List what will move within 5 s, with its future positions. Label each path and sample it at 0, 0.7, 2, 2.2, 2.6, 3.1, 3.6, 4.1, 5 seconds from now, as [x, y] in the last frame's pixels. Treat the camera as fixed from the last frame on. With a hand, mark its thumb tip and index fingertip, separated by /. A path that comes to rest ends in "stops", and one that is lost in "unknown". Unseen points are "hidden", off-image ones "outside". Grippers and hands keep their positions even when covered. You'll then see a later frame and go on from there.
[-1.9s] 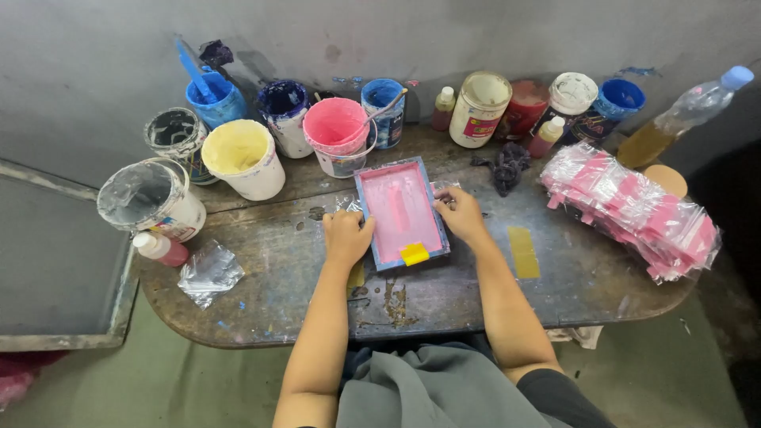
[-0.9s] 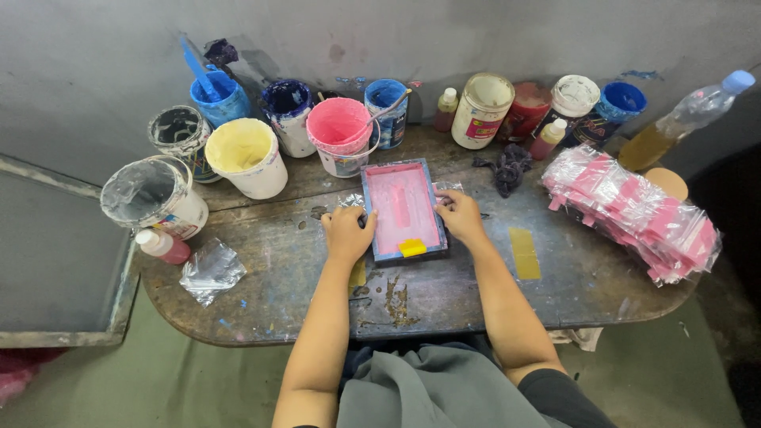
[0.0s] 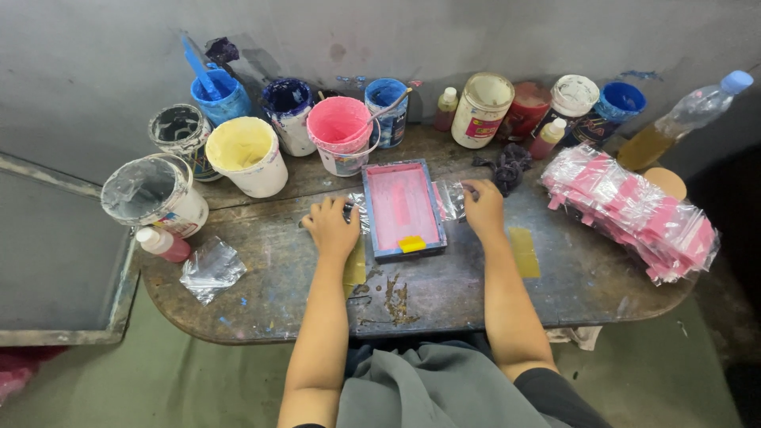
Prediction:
small yellow squeegee: [411, 244] [411, 244] [411, 244] [411, 244] [406, 244] [398, 188] [408, 221] [409, 179] [394, 232]
left hand: [356, 210]/[347, 206] [349, 213]/[345, 203] [344, 206]/[345, 194] [365, 209]/[360, 195] stops
right hand: [465, 192]/[461, 184] [465, 202]/[463, 195] [460, 196]/[461, 185] [425, 223]/[422, 210] [405, 251]/[402, 242] [403, 188]/[396, 186] [420, 221]/[416, 224] [421, 178]/[411, 178] [401, 233]/[402, 232]

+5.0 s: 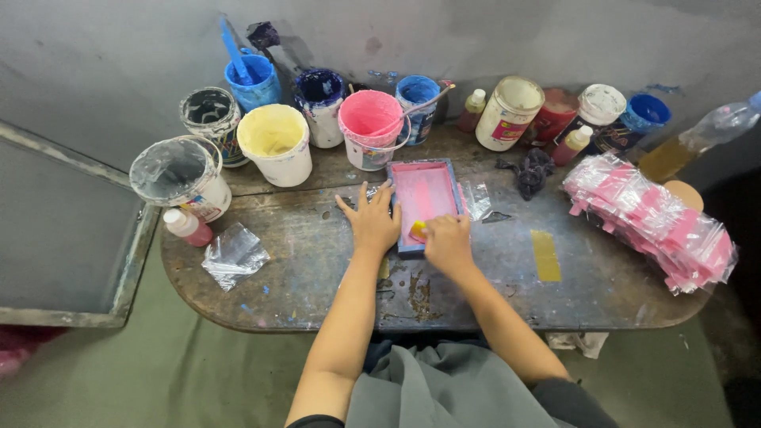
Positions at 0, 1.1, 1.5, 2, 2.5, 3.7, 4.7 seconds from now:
small yellow squeegee: [421, 228] [431, 175] [425, 203] [428, 228] [426, 219] [406, 175] [418, 166]
left hand: [396, 205]/[393, 190] [396, 204]/[393, 189] [394, 204]/[391, 190] [404, 220]/[395, 199] [411, 258]/[398, 225] stops
right hand: [426, 230]/[426, 230] [439, 180]/[431, 179] [437, 204]/[425, 203] [440, 230]/[427, 230] [433, 225]/[426, 223] [414, 179]/[406, 179] [427, 171]/[417, 169]

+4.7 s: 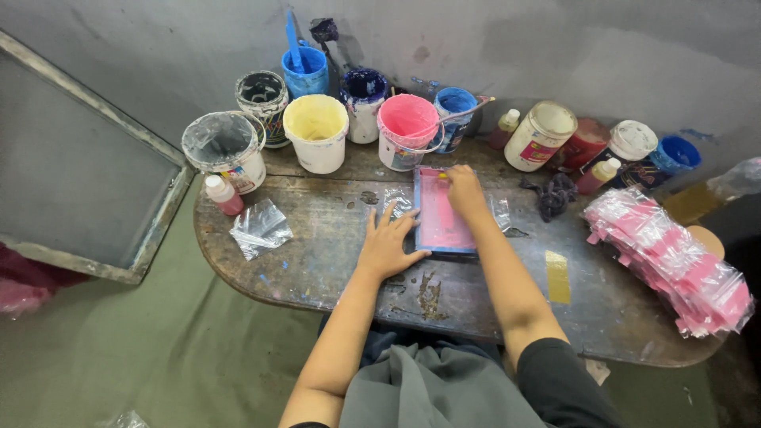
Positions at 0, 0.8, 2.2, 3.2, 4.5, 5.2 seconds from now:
small yellow squeegee: [445, 175] [458, 178] [460, 214] [450, 189] [452, 235] [444, 206]
left hand: [429, 255]/[418, 226] [434, 255]/[421, 228] [420, 222]/[419, 216] [414, 218]/[421, 215] [420, 217]/[422, 200] [419, 214]/[420, 203]
right hand: [453, 180]/[444, 177] [466, 181]/[457, 180] [470, 217]/[462, 215] [453, 195]/[446, 192] [461, 235]/[449, 234] [446, 216]/[439, 213]

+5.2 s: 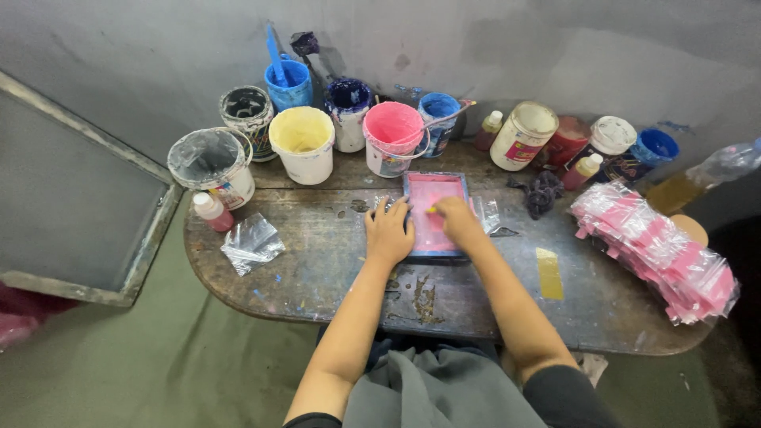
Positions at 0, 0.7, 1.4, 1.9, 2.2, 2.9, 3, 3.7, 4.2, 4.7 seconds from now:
small yellow squeegee: [433, 210] [422, 181] [425, 210] [418, 217] [423, 235] [436, 246] [436, 245] [441, 220] [445, 197] [449, 209]
right hand: [436, 220]/[429, 217] [425, 183]/[425, 187] [431, 206]/[422, 206] [425, 229]/[418, 228] [435, 229]/[423, 230] [449, 243]/[433, 245] [451, 240]/[435, 240] [454, 226]/[438, 227] [451, 196]/[441, 195] [457, 216]/[447, 215]

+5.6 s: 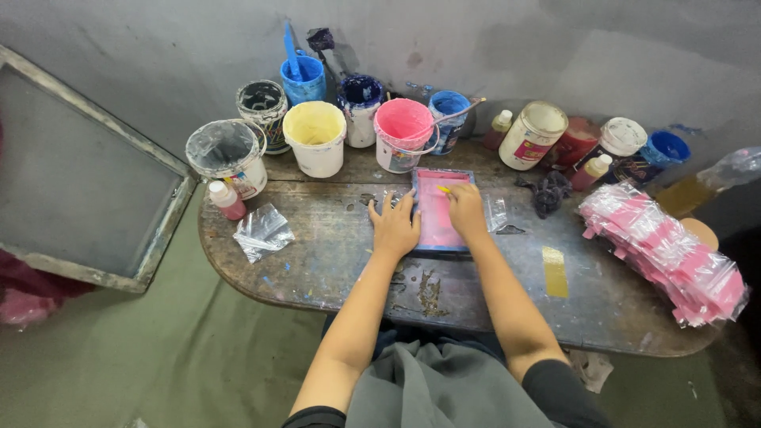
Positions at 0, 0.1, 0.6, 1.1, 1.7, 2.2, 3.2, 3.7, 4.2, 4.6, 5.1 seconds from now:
small yellow squeegee: [445, 189] [441, 196] [452, 205] [450, 209] [443, 180] [440, 238] [430, 235] [439, 188] [447, 203] [451, 199] [467, 240]
right hand: [447, 197]/[444, 196] [445, 204]/[441, 202] [458, 203]/[454, 201] [460, 221]/[445, 220] [449, 184]/[437, 181] [453, 243]/[439, 242] [445, 234]/[432, 233] [449, 201]/[437, 196] [458, 203]/[446, 200] [459, 213]/[446, 211] [467, 241]/[463, 236]

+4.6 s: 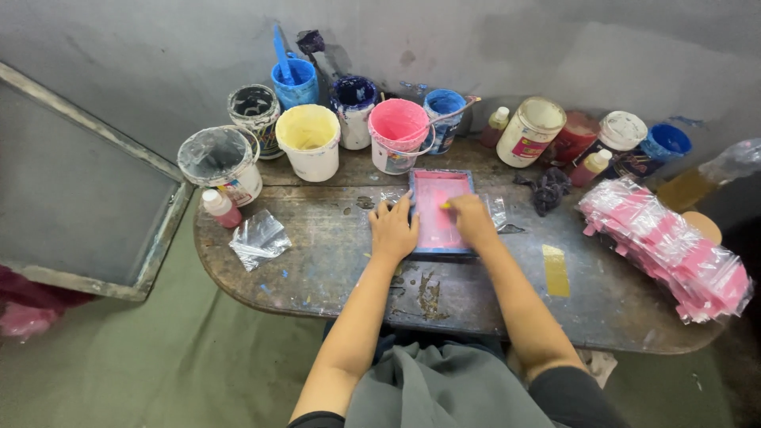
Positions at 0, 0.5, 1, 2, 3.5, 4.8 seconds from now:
blue-framed pink printing screen: [444, 212] [444, 212] [445, 212] [445, 210] [423, 213] [466, 215]
small yellow squeegee: [446, 206] [472, 251] [512, 230] stops
clear plastic sheet with pink stripes: [442, 210] [442, 210] [439, 209] [441, 208] [462, 208] [467, 204]
left hand: [416, 216]/[410, 202] [417, 217]/[410, 201] [421, 223]/[407, 223] [416, 221]/[406, 227] [394, 218]/[384, 225] [439, 228]/[429, 230]
right hand: [456, 213]/[443, 211] [465, 242]/[461, 237] [496, 213]/[495, 207] [496, 216]/[492, 214] [516, 222]/[523, 229] [521, 208]/[516, 201]

